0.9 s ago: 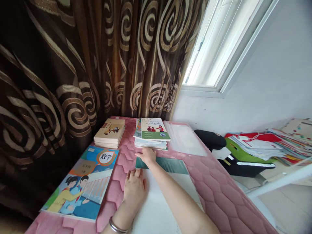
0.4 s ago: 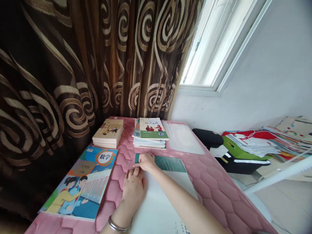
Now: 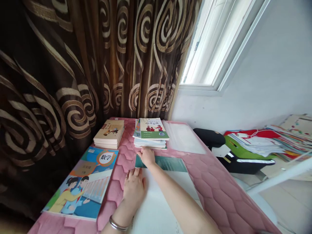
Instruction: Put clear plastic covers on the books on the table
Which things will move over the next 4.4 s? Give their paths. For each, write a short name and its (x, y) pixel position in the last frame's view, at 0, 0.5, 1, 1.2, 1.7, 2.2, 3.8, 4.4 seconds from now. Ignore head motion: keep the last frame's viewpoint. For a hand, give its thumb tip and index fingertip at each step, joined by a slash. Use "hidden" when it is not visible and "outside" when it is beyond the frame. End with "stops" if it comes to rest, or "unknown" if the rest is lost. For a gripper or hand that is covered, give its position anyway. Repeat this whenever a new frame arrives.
left hand: (142, 177)/(142, 170) (141, 177)/(142, 169) (182, 189)/(177, 175) (181, 192)/(180, 181) (187, 184)/(179, 171) (187, 185)/(180, 171) (187, 185)/(181, 172) (186, 184)/(174, 169)
right hand: (139, 152)/(140, 152) (176, 179)/(172, 169) (179, 178)/(173, 170) (180, 177)/(173, 171) (183, 172)/(184, 170) (179, 155)/(184, 160) unknown

